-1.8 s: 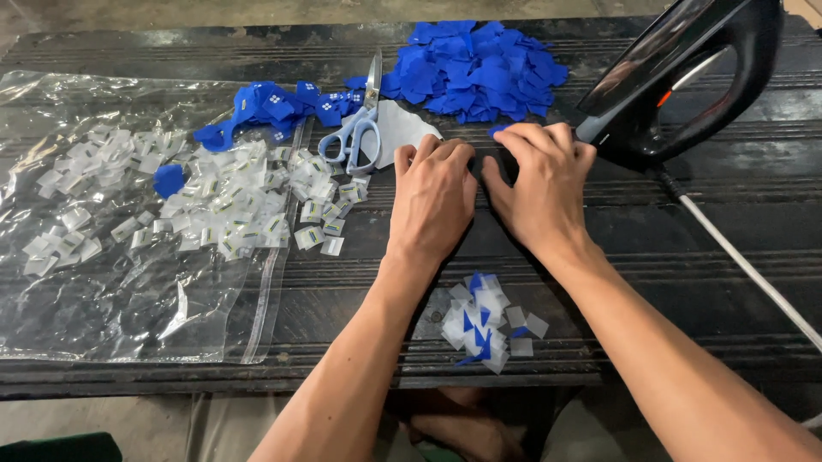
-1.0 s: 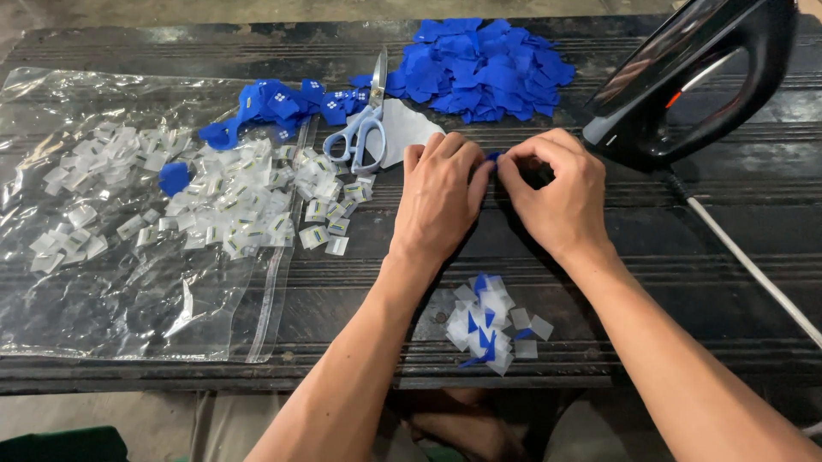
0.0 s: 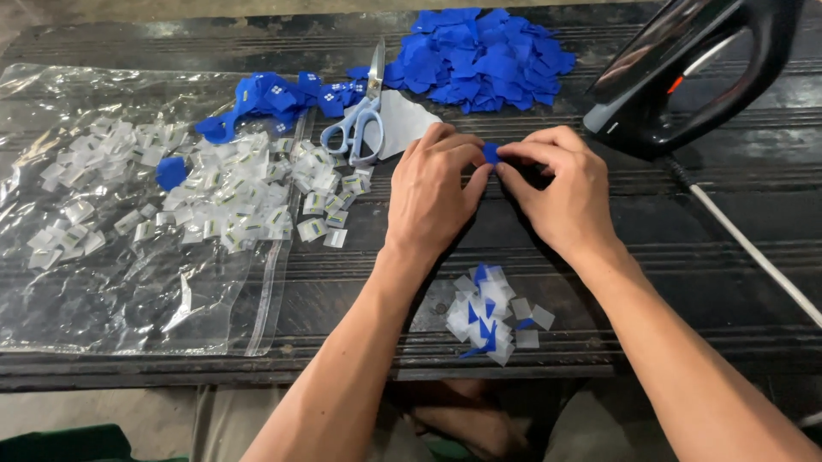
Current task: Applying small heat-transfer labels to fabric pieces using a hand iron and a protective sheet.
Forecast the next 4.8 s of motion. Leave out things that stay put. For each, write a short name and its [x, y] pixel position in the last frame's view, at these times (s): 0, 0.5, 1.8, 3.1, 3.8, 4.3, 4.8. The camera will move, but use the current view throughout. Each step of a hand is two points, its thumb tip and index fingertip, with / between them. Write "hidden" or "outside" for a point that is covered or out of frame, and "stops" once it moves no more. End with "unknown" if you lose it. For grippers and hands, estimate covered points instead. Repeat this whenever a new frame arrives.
small translucent heat-transfer label: hidden hidden hidden hidden [479, 145] [494, 145] [498, 147]
left hand: [490, 170]/[482, 169] [490, 167]/[484, 165] [300, 161]/[309, 140] [340, 119]/[337, 97] [473, 146]/[478, 131] [490, 150]/[499, 127] [490, 151]/[498, 142]
right hand: [501, 167]/[501, 148] [500, 164]/[495, 144] [490, 167]/[494, 150] [492, 168]/[490, 154] [490, 167]/[494, 149] [498, 150]/[497, 141] [500, 145]/[500, 134]

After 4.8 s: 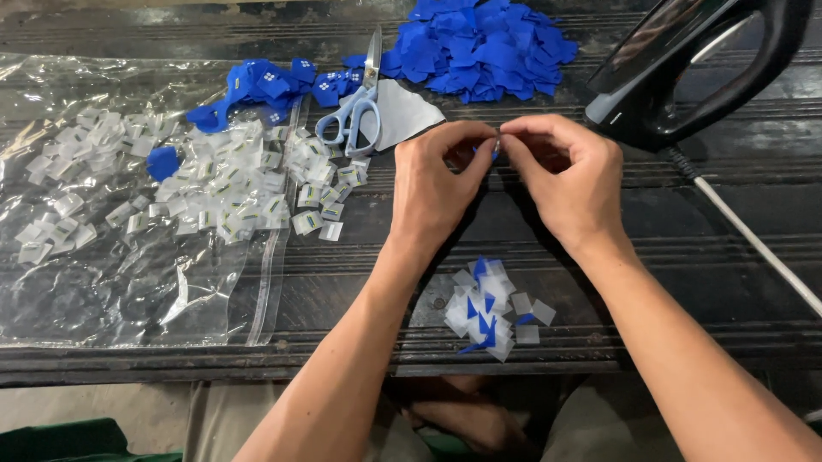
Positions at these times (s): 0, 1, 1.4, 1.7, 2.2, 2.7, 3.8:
small translucent heat-transfer label: [498, 137] [498, 139] [505, 133] [487, 139] stops
left hand: [490, 141]/[498, 131] [486, 140]/[491, 142] [480, 154]/[476, 147] [478, 155]/[475, 150] [478, 158]/[476, 157] [477, 157]/[475, 157] [477, 156]/[477, 150]
right hand: [500, 135]/[500, 124] [496, 146]/[499, 125] [505, 144]/[510, 123] [489, 146]/[493, 128] [487, 149]/[491, 127] [494, 149]/[494, 128] [493, 145]/[492, 124]

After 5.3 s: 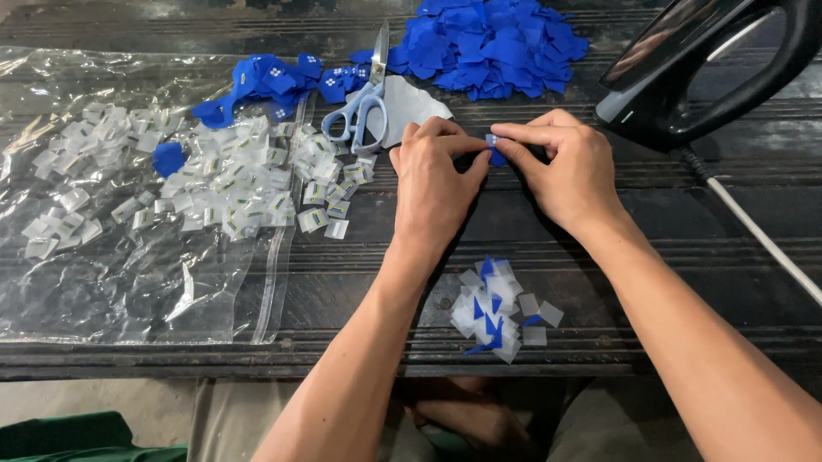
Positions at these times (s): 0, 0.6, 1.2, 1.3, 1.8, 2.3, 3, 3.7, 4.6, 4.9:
white protective sheet: [411, 107] [411, 107] [411, 107] [411, 107] [411, 107] [411, 107] [427, 87] [508, 135] [495, 146] [496, 146]
left hand: [485, 154]/[486, 147] [486, 156]/[487, 149] [486, 155]/[487, 148] [486, 155]/[488, 147] [487, 155]/[488, 149] [483, 143]/[485, 141] [454, 129]/[452, 110] [494, 133]/[499, 145] [501, 166]/[481, 138] [502, 173]/[479, 137]
right hand: [498, 142]/[493, 123] [502, 137]/[499, 119] [497, 143]/[494, 124] [497, 143]/[492, 124] [519, 125]/[514, 112] [532, 131]/[525, 124] [536, 123]/[526, 118] [553, 111]/[536, 134] [528, 147]/[536, 135] [525, 146]/[534, 135]

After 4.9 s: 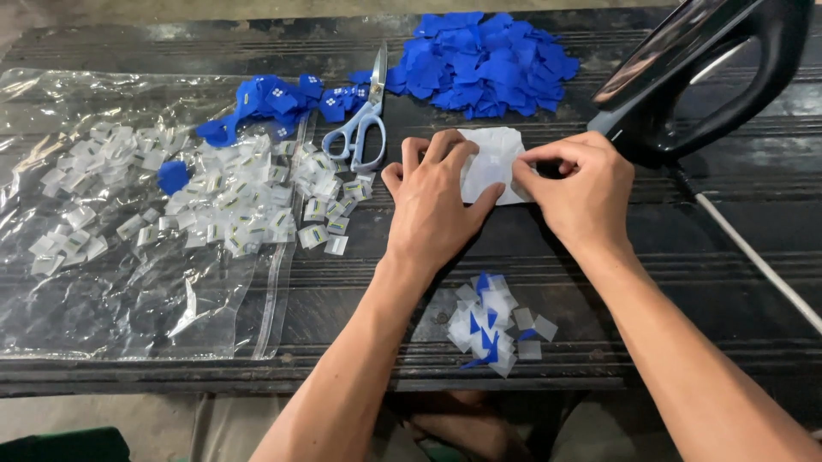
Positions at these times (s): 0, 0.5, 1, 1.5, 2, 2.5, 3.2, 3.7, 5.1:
black clothes iron: [694, 77] [694, 77] [697, 62] [667, 90] [633, 144] [634, 156] [631, 157] [626, 152] [695, 36]
right hand: [517, 164]/[526, 154] [685, 111]/[687, 145] [758, 50]/[764, 68] [643, 9]/[705, 16] [583, 105]/[645, 93] [574, 127]/[634, 114] [570, 131]/[629, 115] [567, 127]/[632, 113] outside/[792, 21]

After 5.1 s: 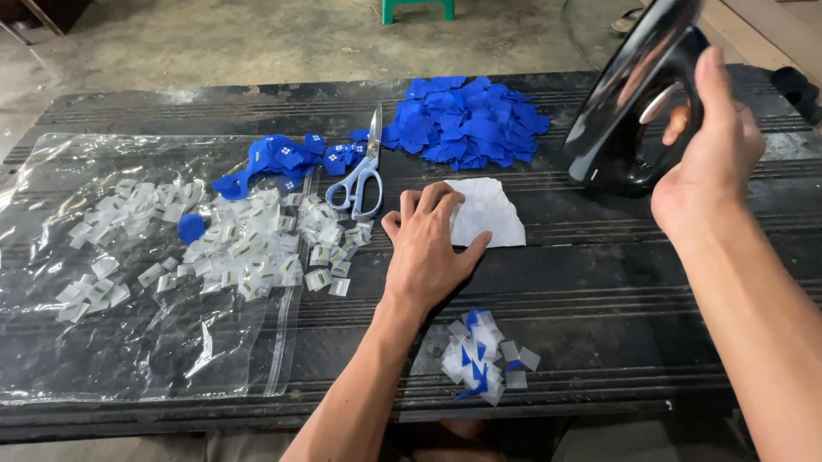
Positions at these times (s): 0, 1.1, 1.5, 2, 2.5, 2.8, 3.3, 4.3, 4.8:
black clothes iron: [636, 109] [635, 127] stops
white protective sheet: [483, 213] [483, 213] [479, 211] [472, 203] [468, 196] [465, 193] [435, 189] [402, 182] [401, 190]
left hand: [489, 237]/[463, 203] [488, 233]/[462, 203] [494, 252]/[481, 217] [474, 219]/[473, 219] [465, 209]/[462, 212] [457, 204]/[456, 206] [440, 205]/[437, 205] [449, 208]/[420, 179] [446, 209]/[417, 179]
right hand: [709, 54]/[706, 101] [716, 127]/[741, 142] [527, 211]/[527, 205] [528, 210]/[533, 204] [481, 231]/[483, 220] [480, 231]/[481, 221] [478, 231]/[487, 227] stops

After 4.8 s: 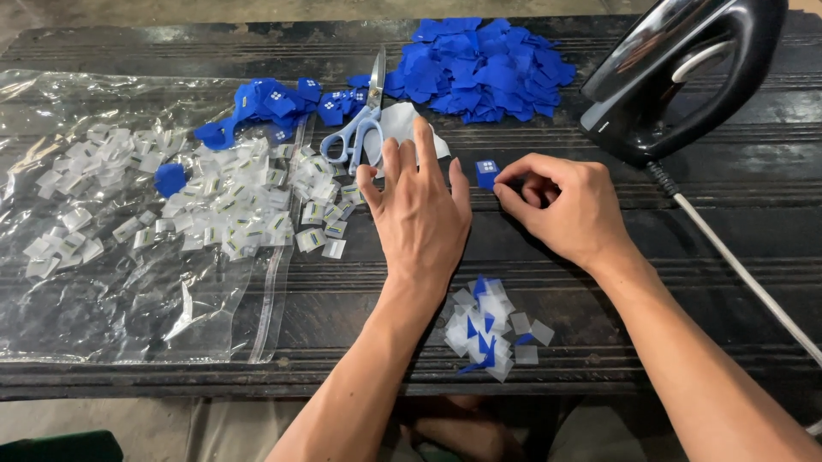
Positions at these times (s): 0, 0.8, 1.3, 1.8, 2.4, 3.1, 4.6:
left hand: [455, 163]/[423, 126] [490, 191]/[475, 159] [496, 190]/[493, 162] [482, 175]/[487, 155] [483, 180]/[487, 140] [475, 173]/[475, 136] [475, 178]/[470, 134]
right hand: [493, 189]/[501, 183] [497, 183]/[500, 154] [498, 185]/[501, 161] [491, 183]/[504, 152] [495, 173]/[493, 159] [497, 171]/[495, 161] [495, 167]/[498, 163]

